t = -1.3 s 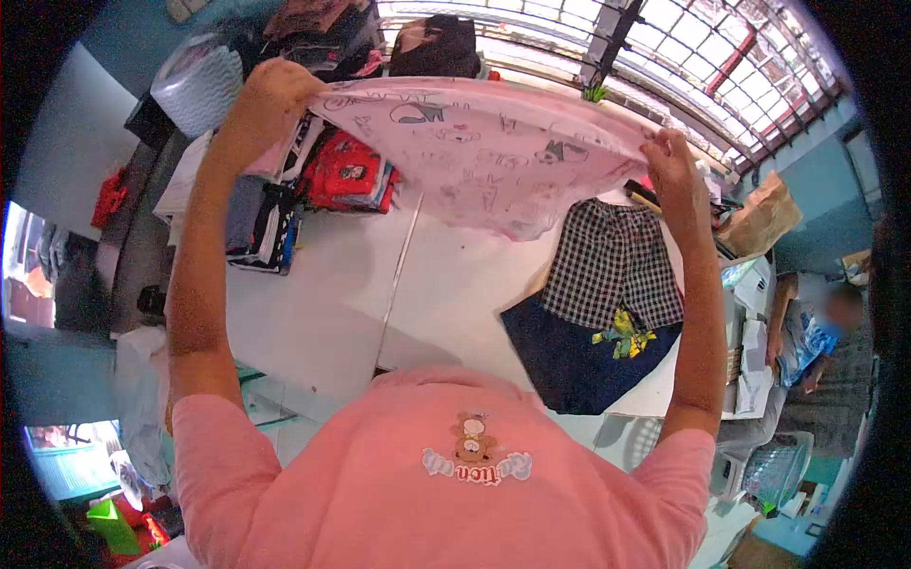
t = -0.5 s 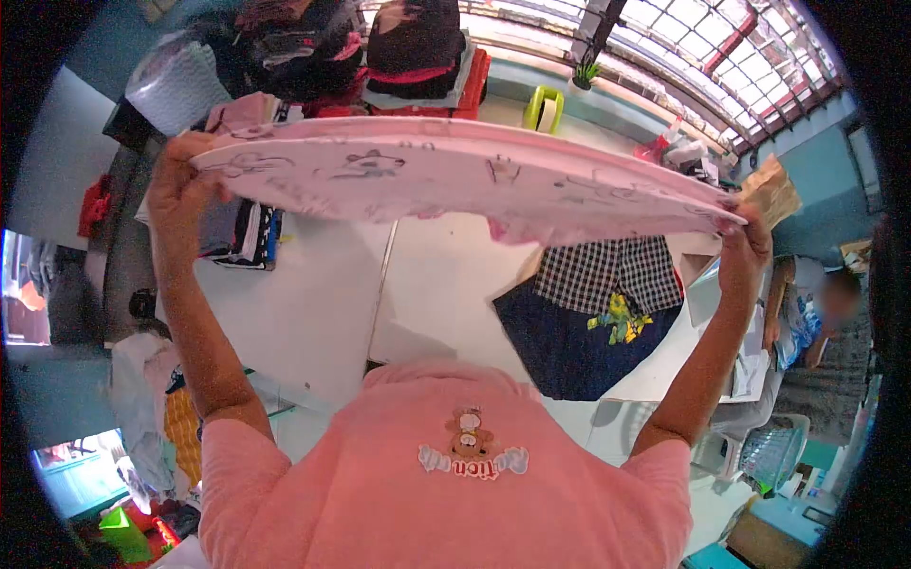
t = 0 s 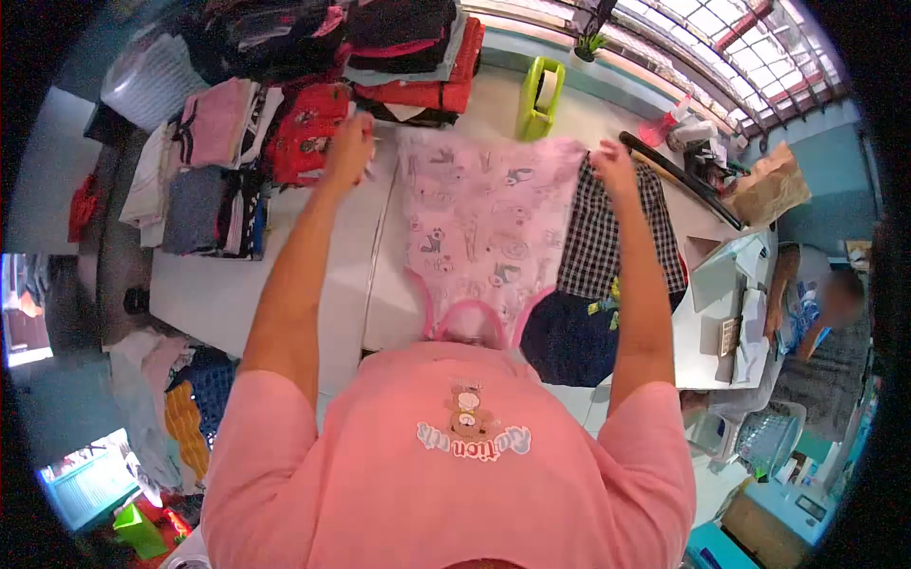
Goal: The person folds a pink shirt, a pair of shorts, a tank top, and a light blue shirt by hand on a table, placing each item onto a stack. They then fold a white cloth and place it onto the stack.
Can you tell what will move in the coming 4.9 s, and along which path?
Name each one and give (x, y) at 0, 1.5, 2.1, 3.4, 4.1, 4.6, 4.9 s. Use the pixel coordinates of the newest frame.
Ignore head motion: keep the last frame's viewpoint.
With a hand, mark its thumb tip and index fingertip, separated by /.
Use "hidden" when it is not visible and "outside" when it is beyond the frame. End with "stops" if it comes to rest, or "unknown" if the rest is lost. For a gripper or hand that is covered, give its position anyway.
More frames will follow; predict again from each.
pink printed tank top: (484, 228) (496, 44) (477, 207) (447, 285) (450, 262) (438, 266) (313, 239)
left hand: (366, 139)/(367, 122) (328, 27)/outside (386, 134)/(385, 128) (415, 340)/(421, 322) (411, 267)/(407, 266) (399, 268)/(397, 271) (323, 281)/(323, 272)
right hand: (594, 151)/(599, 142) (651, 87)/(649, 60) (586, 175)/(590, 167) (490, 337)/(480, 326) (481, 263)/(492, 258) (462, 244)/(465, 241) (322, 199)/(331, 175)

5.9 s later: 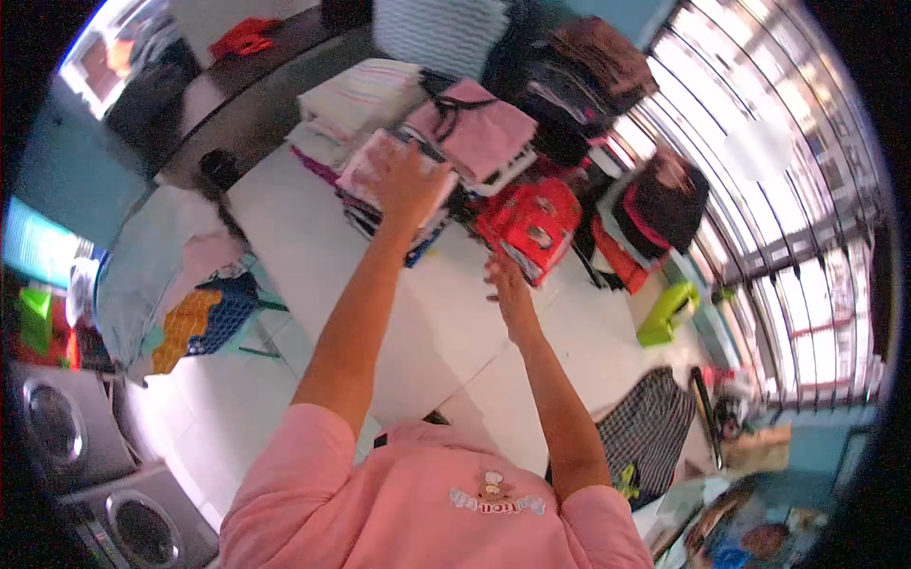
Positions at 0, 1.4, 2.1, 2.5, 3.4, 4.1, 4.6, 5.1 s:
pink printed tank top: (379, 168) (398, 178) stops
black plaid shorts: (648, 431) (651, 424) (735, 416) (761, 431) (624, 368) (571, 379) (565, 375) (578, 407)
left hand: (446, 166)/(416, 138) (664, 372)/(656, 347) (745, 400)/(742, 383) (766, 428)/(781, 408) (580, 362)/(595, 362) (562, 356)/(563, 336) (543, 371)/(548, 337) (553, 430)/(571, 388)
right hand: (494, 268)/(490, 261) (699, 408)/(698, 410) (754, 414)/(761, 414) (759, 444)/(784, 439) (608, 422)/(621, 411) (592, 396)/(606, 391) (581, 385)/(591, 382) (599, 395)/(598, 381)

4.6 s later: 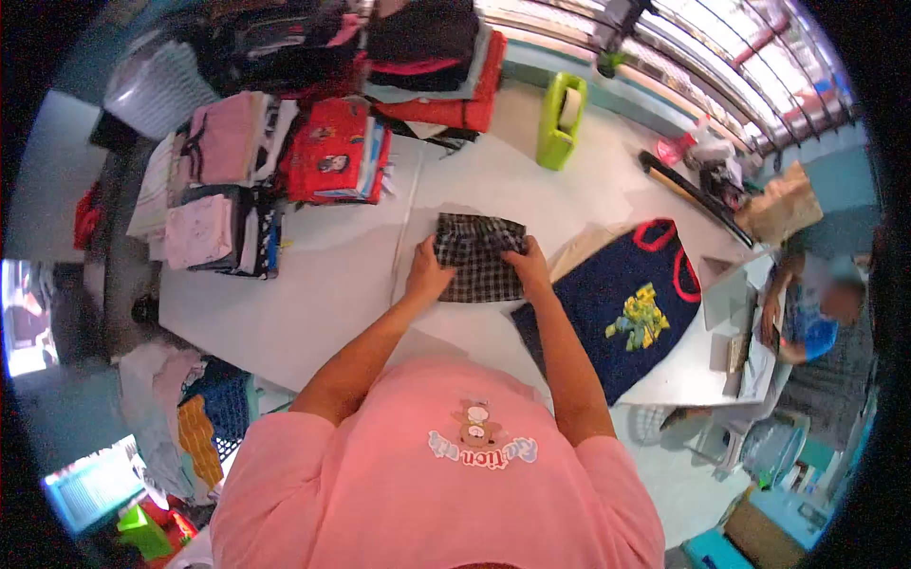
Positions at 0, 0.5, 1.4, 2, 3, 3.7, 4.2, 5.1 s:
black plaid shorts: (480, 257) (442, 309) (324, 134) (329, 143) stops
navy Hulk tank top with red trim: (615, 313) (615, 313) (615, 313) (615, 313) (615, 313) (582, 268) (585, 263) (679, 147)
left hand: (452, 269)/(432, 235) (427, 348)/(439, 285) (302, 129)/(298, 116) (297, 130)/(288, 113) (479, 308)/(497, 295) (471, 279)/(478, 274) (529, 266)/(530, 260) (723, 32)/(736, 37)
right hand: (504, 256)/(518, 245) (462, 278)/(448, 264) (526, 273)/(524, 271) (533, 285)/(529, 281) (553, 286)/(559, 269) (548, 379)/(547, 366) (569, 339)/(578, 314) (823, 224)/(823, 217)

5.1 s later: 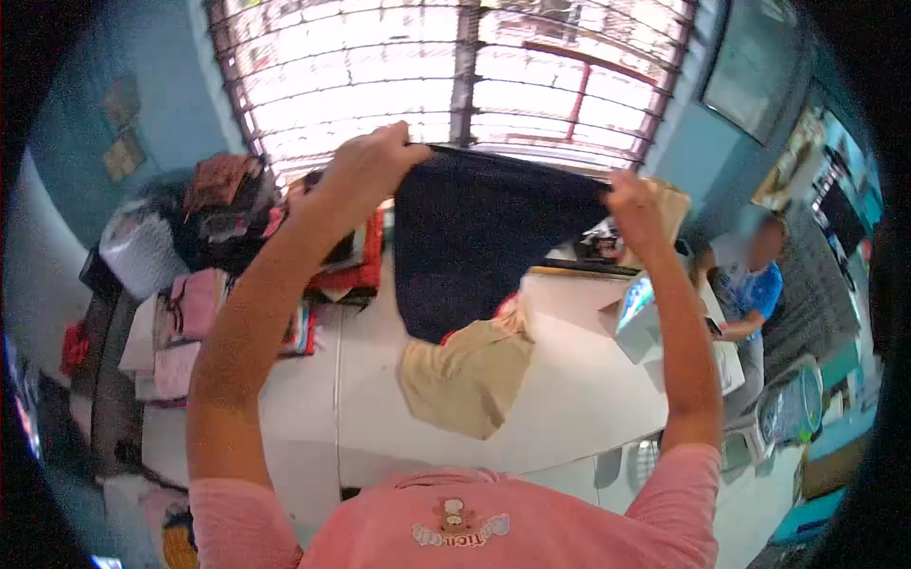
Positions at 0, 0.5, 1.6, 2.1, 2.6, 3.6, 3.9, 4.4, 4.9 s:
navy Hulk tank top with red trim: (477, 235) (467, 216) (473, 199) (467, 206) (458, 233) (382, 344) (400, 346) (432, 298) (428, 170)
left hand: (405, 163)/(422, 156) (352, 157)/(374, 123) (323, 112)/(314, 101) (355, 131)/(337, 119) (370, 151)/(365, 131) (348, 376)/(360, 359) (343, 354)/(364, 337) (297, 271)/(335, 259) (309, 146)/(313, 131)
right hand: (616, 201)/(614, 196) (591, 199)/(574, 189) (657, 135)/(659, 119) (618, 153)/(624, 150) (602, 167)/(602, 166) (442, 271)/(427, 267) (453, 237)/(448, 242) (542, 188)/(536, 184) (568, 130)/(551, 118)

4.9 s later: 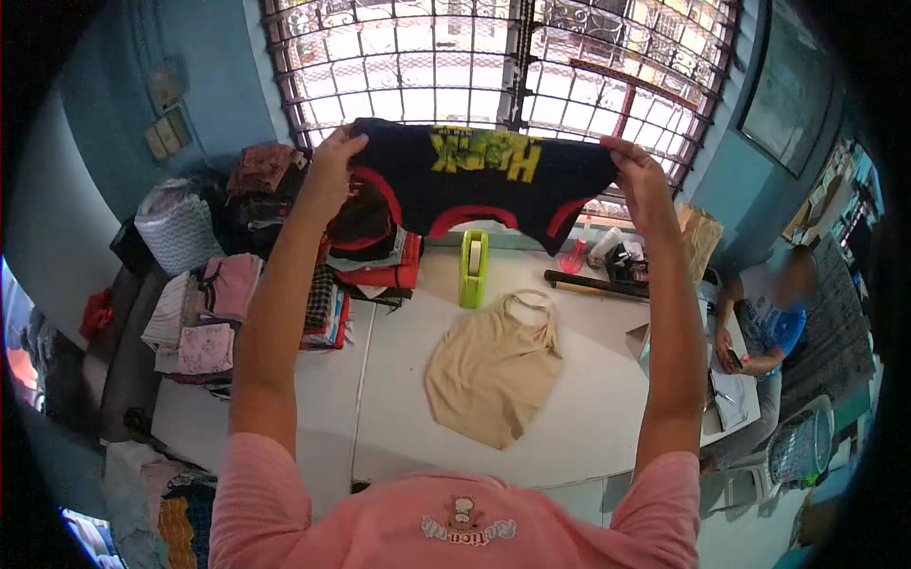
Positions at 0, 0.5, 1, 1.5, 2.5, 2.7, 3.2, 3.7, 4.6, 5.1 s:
navy Hulk tank top with red trim: (481, 178) (469, 174) (470, 203) (453, 383) (408, 387) (397, 392) (372, 387) (388, 410) (315, 393) (317, 392)
left hand: (366, 143)/(370, 129) (339, 136)/(349, 103) (351, 181)/(349, 166) (379, 339)/(371, 334) (390, 383)/(390, 370) (379, 381)/(387, 372) (322, 384)/(323, 375) (346, 397)/(351, 385) (291, 401)/(304, 396) (266, 399)/(280, 376)
right hand: (615, 151)/(600, 139) (603, 138)/(590, 110) (589, 189)/(588, 168) (531, 333)/(532, 324) (444, 341)/(440, 340) (422, 382)/(411, 371) (418, 403)/(425, 386) (428, 403)/(424, 367) (323, 377)/(290, 350) (350, 393)/(356, 356)

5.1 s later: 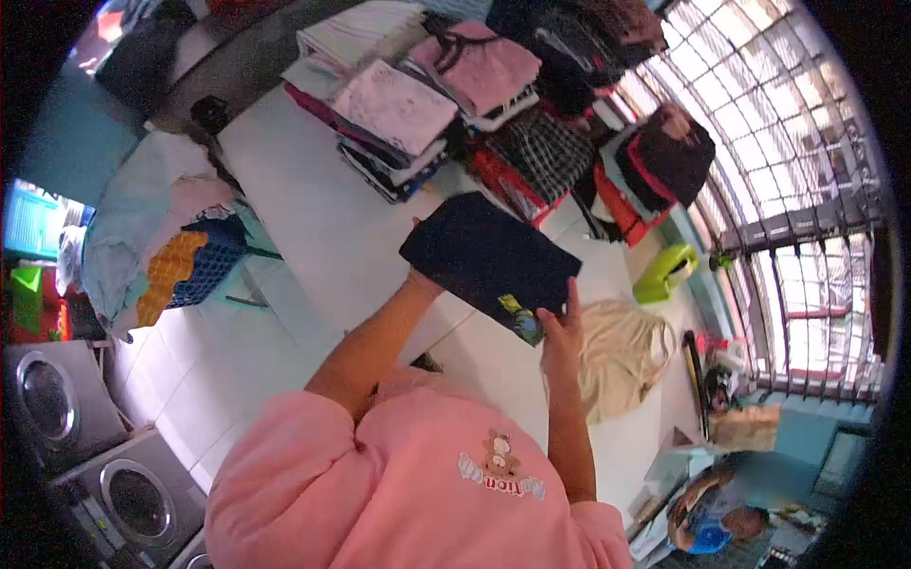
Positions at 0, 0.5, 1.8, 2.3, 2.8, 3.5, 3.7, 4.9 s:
navy Hulk tank top with red trim: (491, 263) (519, 296) (397, 80) (434, 95) (416, 98) stops
beige camisole: (615, 356) (615, 356) (615, 356) (615, 356) (615, 356) (600, 361) (602, 361) (712, 317)
left hand: (425, 220)/(467, 213) (468, 247)/(494, 260) (375, 89)/(364, 92) (422, 40)/(385, 15) (406, 81)/(399, 56) (540, 392)/(545, 391) (535, 406)/(544, 407) (760, 285)/(768, 278)
right hand: (543, 312)/(572, 279) (550, 320)/(576, 292) (559, 317)/(558, 304) (557, 334)/(553, 322) (565, 411)/(569, 403) (546, 393)/(553, 387) (558, 387)/(562, 384) (791, 410)/(793, 403)

